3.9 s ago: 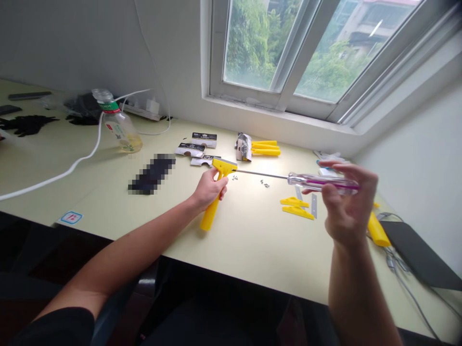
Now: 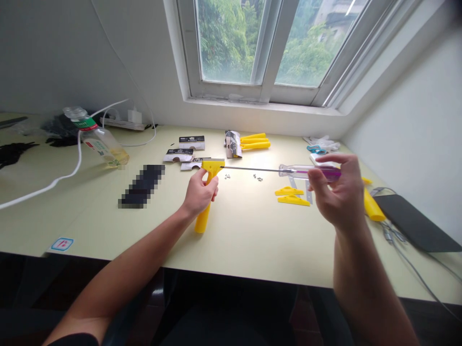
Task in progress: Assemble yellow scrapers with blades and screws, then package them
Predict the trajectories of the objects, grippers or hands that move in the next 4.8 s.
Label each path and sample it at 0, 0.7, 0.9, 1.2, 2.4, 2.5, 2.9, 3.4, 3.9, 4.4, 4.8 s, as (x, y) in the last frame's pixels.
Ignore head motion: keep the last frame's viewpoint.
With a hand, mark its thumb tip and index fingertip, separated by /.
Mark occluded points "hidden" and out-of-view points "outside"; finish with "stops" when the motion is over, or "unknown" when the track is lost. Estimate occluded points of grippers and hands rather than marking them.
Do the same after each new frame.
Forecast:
screwdriver with clear purple handle: (284, 171) (282, 170) (281, 170) (279, 169) (263, 184) (276, 164) (266, 178) (272, 180) (273, 174) (233, 203) (229, 200)
left hand: (221, 177)/(218, 173) (220, 177)/(219, 172) (220, 177)/(219, 172) (219, 177)/(217, 173) (215, 175)/(219, 178) (220, 178)/(223, 183) (225, 180)/(228, 186) (226, 180)/(226, 187) (226, 178)/(226, 188) (206, 170)/(224, 178) (212, 165)/(216, 167)
right hand: (302, 177)/(317, 156) (298, 179)/(312, 155) (298, 180)/(310, 155) (295, 179)/(303, 155) (276, 185)/(267, 183) (289, 173)/(281, 163) (283, 190)/(275, 175) (289, 191)/(281, 177) (290, 187)/(283, 173) (246, 210)/(241, 203) (247, 189)/(244, 192)

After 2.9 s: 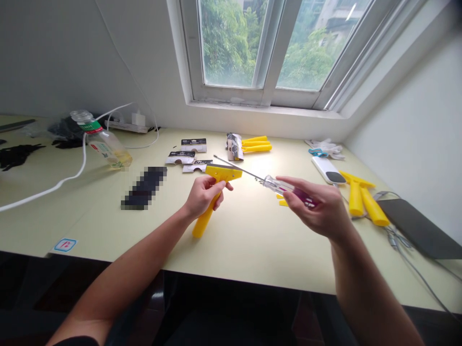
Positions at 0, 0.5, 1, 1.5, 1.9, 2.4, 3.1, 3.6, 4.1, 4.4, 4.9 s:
yellow scraper with blade: (210, 200) (211, 201) (212, 200) (212, 198) (212, 192) (211, 194) (217, 203) stops
screwdriver with clear purple handle: (268, 182) (274, 183) (276, 178) (236, 206) (232, 204) stops
left hand: (228, 184)/(230, 189) (228, 183)/(229, 190) (228, 181)/(228, 191) (209, 174)/(227, 181) (215, 169)/(218, 170) (218, 170)/(217, 172) (234, 181)/(232, 185) (237, 187)/(237, 190) (239, 190)/(237, 195) (237, 187)/(236, 191) (236, 186)/(235, 191)
right hand: (286, 194)/(278, 179) (291, 195)/(284, 181) (293, 191)/(286, 177) (248, 213)/(244, 207) (249, 192)/(247, 195) (231, 178)/(231, 182) (239, 182)/(239, 185) (240, 187)/(238, 186) (240, 191)/(238, 188) (238, 188)/(240, 181) (240, 188)/(240, 189)

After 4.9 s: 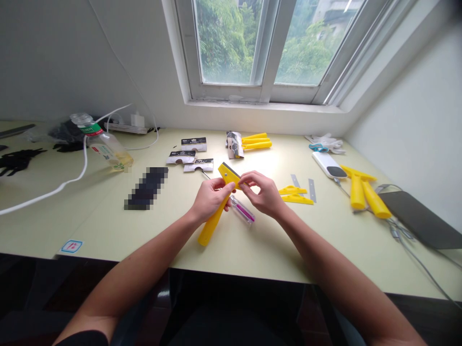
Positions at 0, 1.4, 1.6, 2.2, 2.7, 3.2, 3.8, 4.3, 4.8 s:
yellow scraper with blade: (219, 204) (219, 195) (220, 195) (224, 201) (225, 204) (225, 205) (225, 209) (223, 205) (202, 185)
screwdriver with clear purple handle: (233, 201) (233, 201) (233, 201) (233, 201) (233, 201) (233, 201) (233, 201) (233, 201) (254, 202)
left hand: (237, 183)/(236, 188) (231, 179)/(227, 168) (231, 180)/(229, 169) (238, 187)/(237, 176) (240, 192)/(242, 180) (242, 194)/(244, 182) (244, 196)/(240, 186) (239, 189)/(233, 179) (211, 167)/(204, 158)
right hand: (241, 185)/(241, 186) (265, 179)/(263, 181) (263, 180)/(262, 182) (250, 177)/(249, 180) (247, 181)/(249, 186) (248, 180)/(248, 175) (244, 183)/(239, 176) (250, 177)/(251, 166) (263, 206)/(258, 200)

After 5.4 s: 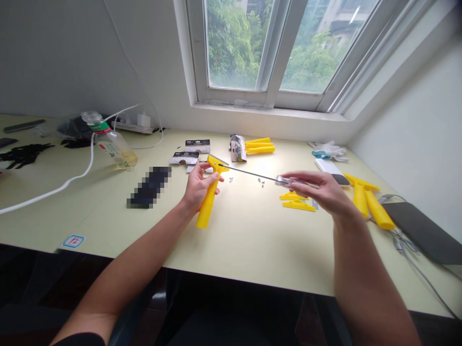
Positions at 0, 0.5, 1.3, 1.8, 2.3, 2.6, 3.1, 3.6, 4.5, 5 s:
screwdriver with clear purple handle: (278, 180) (277, 182) (286, 167) (285, 171) (285, 170) (284, 168) (284, 167) (281, 166) (273, 172) (264, 174)
right hand: (289, 185)/(282, 177) (288, 185)/(281, 179) (296, 175)/(304, 169) (306, 162)/(301, 163) (302, 164)/(304, 160) (297, 170)/(305, 152) (298, 169)/(303, 155) (294, 172)/(306, 151) (291, 168)/(290, 166) (284, 172)/(285, 173)

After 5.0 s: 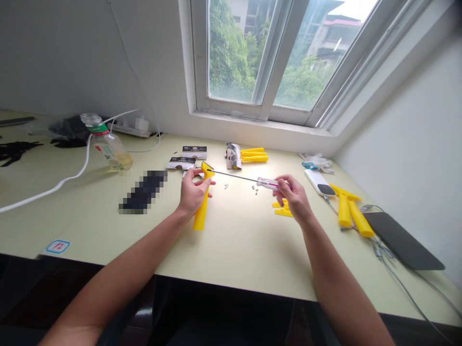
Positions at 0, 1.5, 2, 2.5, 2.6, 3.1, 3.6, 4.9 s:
yellow scraper with blade: (203, 195) (196, 187) (191, 182) (187, 180) (196, 182) (202, 187) (253, 224) (251, 162)
screwdriver with clear purple handle: (258, 182) (222, 204) stops
black and white packaging card: hidden (207, 166) (237, 189) (215, 205) (215, 205) (218, 209) (242, 193) (236, 165)
left hand: (213, 177)/(205, 173) (194, 163)/(190, 162) (183, 161)/(186, 158) (185, 159)/(182, 165) (194, 163)/(185, 166) (199, 167)/(193, 168) (203, 168)/(217, 160) (238, 168)/(231, 165)
right hand: (276, 180)/(277, 182) (210, 173)/(218, 176) (257, 191)/(255, 195) (237, 201)/(235, 208) (236, 201)/(233, 207) (224, 211)/(227, 203) (251, 193)/(258, 189) (321, 186)/(322, 184)

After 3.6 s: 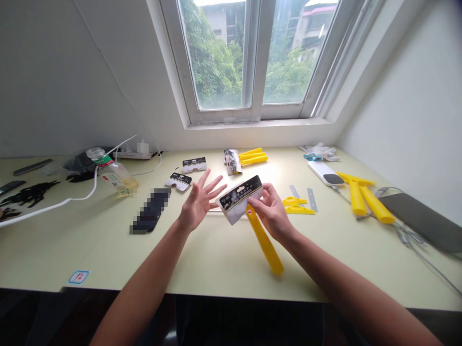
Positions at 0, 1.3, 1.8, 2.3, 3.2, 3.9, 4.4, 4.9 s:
yellow scraper with blade: (258, 229) (250, 165) stops
black and white packaging card: (241, 199) (235, 170) stops
yellow scraper handle: (356, 195) (361, 197) (354, 162) (258, 205) (231, 211) (226, 206) (223, 204) (234, 207)
yellow scraper handle: (374, 202) (374, 202) (374, 202) (374, 202) (337, 195) (335, 203) stops
flat metal blade: (312, 199) (312, 199) (312, 199) (312, 199) (312, 199) (311, 198) (316, 197) (292, 200)
left hand: (198, 182)/(213, 170) (238, 173)/(232, 171) unknown
right hand: (249, 198)/(258, 192) (325, 178)/(326, 175) (354, 171)/(357, 161) (252, 192)/(251, 193) (340, 196)/(344, 190) (309, 204)/(304, 191) (312, 193)/(307, 182) (284, 186)/(287, 175)

